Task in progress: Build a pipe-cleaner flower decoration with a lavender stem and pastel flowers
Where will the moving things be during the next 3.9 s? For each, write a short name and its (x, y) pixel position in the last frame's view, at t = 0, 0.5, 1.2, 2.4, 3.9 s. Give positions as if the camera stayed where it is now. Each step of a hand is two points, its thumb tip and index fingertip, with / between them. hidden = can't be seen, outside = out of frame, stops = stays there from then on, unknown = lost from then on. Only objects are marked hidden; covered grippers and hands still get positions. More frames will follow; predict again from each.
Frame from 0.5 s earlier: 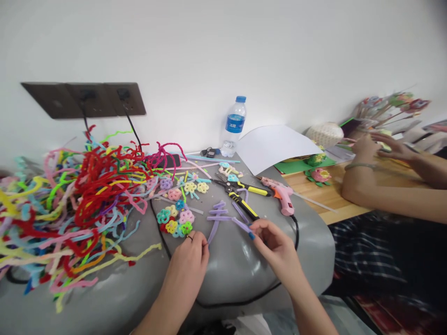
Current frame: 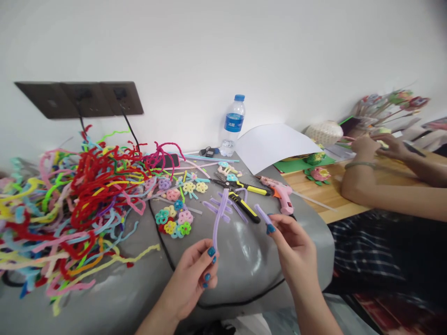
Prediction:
medium lavender pipe-cleaner piece: (263, 216) (260, 216) (250, 224) (207, 232) (221, 230)
left hand: (220, 249)/(215, 256) (231, 246)/(226, 250) (259, 274)/(271, 276) (214, 240)/(209, 241) (209, 238)/(215, 239)
right hand: (267, 224)/(267, 219) (263, 223)/(264, 217) (258, 231)/(260, 231) (279, 202)/(284, 209) (221, 230)/(222, 236)

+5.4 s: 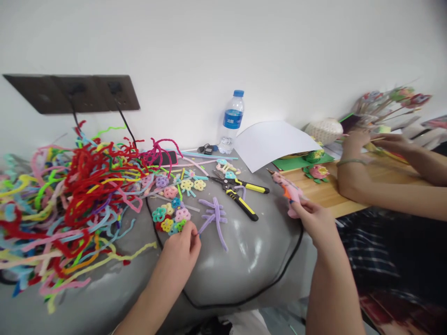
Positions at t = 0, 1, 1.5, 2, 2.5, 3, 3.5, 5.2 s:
medium lavender pipe-cleaner piece: (207, 223) (208, 241) (208, 240) (207, 238) (204, 235) (204, 233) (203, 232) (210, 227)
pink hot glue gun: (290, 192) (253, 235) (249, 233) (252, 236) (253, 237) (255, 237) (264, 242) (292, 192)
left hand: (193, 237)/(196, 240) (189, 245)/(197, 249) (189, 245)/(196, 248) (188, 245)/(196, 248) (186, 245)/(192, 249) (186, 245)/(191, 250) (186, 244)/(192, 248) (197, 238)/(203, 240)
right hand: (289, 203)/(289, 206) (250, 249)/(258, 272) (243, 246)/(259, 273) (246, 250)/(263, 276) (248, 251)/(266, 276) (252, 251)/(266, 275) (258, 254)/(258, 271) (291, 189)/(287, 200)

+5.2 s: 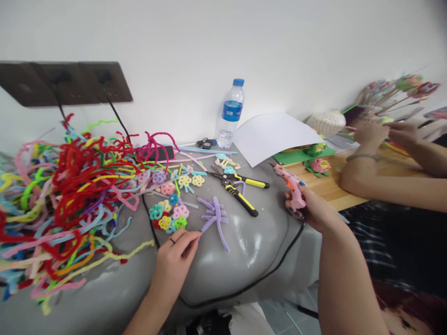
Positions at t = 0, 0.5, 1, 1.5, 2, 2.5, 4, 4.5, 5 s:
pink hot glue gun: (293, 187) (289, 188) (284, 187) (279, 186) stops
left hand: (195, 236)/(202, 237) (195, 237)/(203, 238) (196, 238)/(204, 239) (197, 239)/(206, 237) (197, 240)/(208, 236) (196, 240)/(208, 234) (195, 242)/(212, 229) stops

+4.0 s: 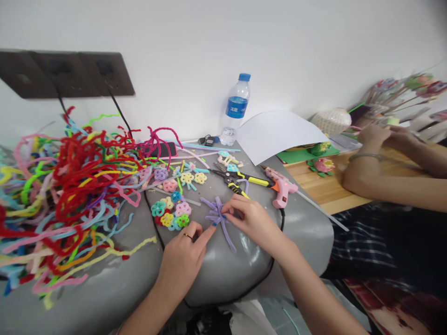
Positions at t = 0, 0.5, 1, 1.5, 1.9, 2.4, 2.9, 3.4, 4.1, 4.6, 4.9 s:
short lavender pipe-cleaner piece: (208, 203) (208, 203) (208, 203) (208, 203) (208, 203) (204, 203) (211, 174) stops
right hand: (227, 214)/(223, 216) (227, 213)/(223, 216) (226, 213)/(223, 217) (226, 213)/(222, 217) (227, 213)/(222, 216) (206, 201)/(208, 205) (225, 190)/(220, 191) (226, 214)/(221, 216) stops

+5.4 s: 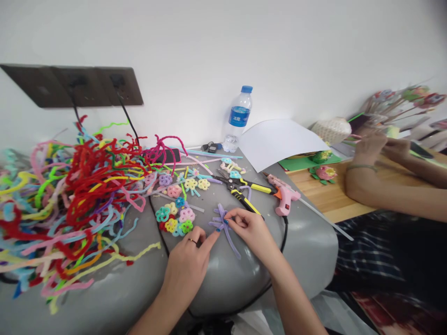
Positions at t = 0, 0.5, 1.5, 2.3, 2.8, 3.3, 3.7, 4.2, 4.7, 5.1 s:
right hand: (225, 218)/(225, 222) (225, 219)/(225, 222) (225, 219)/(225, 222) (226, 220)/(225, 222) (226, 220)/(225, 222) (226, 220)/(225, 222) (226, 220)/(225, 222) (226, 220)/(225, 222) (224, 218)/(225, 221) (233, 212)/(233, 214)

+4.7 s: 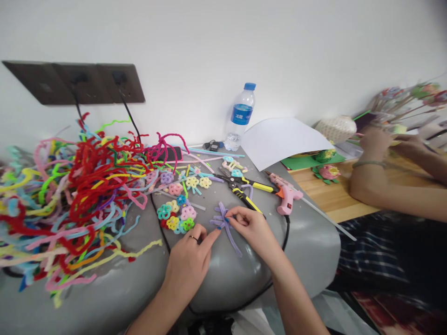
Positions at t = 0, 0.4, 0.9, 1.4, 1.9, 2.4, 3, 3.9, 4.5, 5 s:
lavender pipe-cleaner stem with crossbars: (226, 225) (227, 225) (227, 225) (226, 224) (234, 212) (236, 215) (228, 217) (220, 222) (221, 224) (206, 217)
medium lavender pipe-cleaner piece: (222, 227) (222, 227) (222, 227) (215, 232) (249, 224) (250, 227) (244, 228) (235, 245) (235, 252) (216, 243)
left hand: (202, 243)/(219, 230) (201, 243)/(219, 230) (202, 243)/(219, 230) (205, 240)/(214, 225) (196, 244)/(204, 231) (202, 246)/(211, 246) (212, 249)/(211, 253) (190, 250)/(199, 258) (188, 250)/(198, 259) (178, 250)/(182, 256)
right hand: (225, 217)/(226, 219) (234, 210)/(234, 212) (235, 222)/(237, 224) (234, 247)/(237, 247) (240, 233)/(241, 239) (232, 240)/(229, 241) (222, 238)/(217, 233) (240, 228)/(233, 228) (305, 147)/(302, 160) (284, 133)/(285, 144)

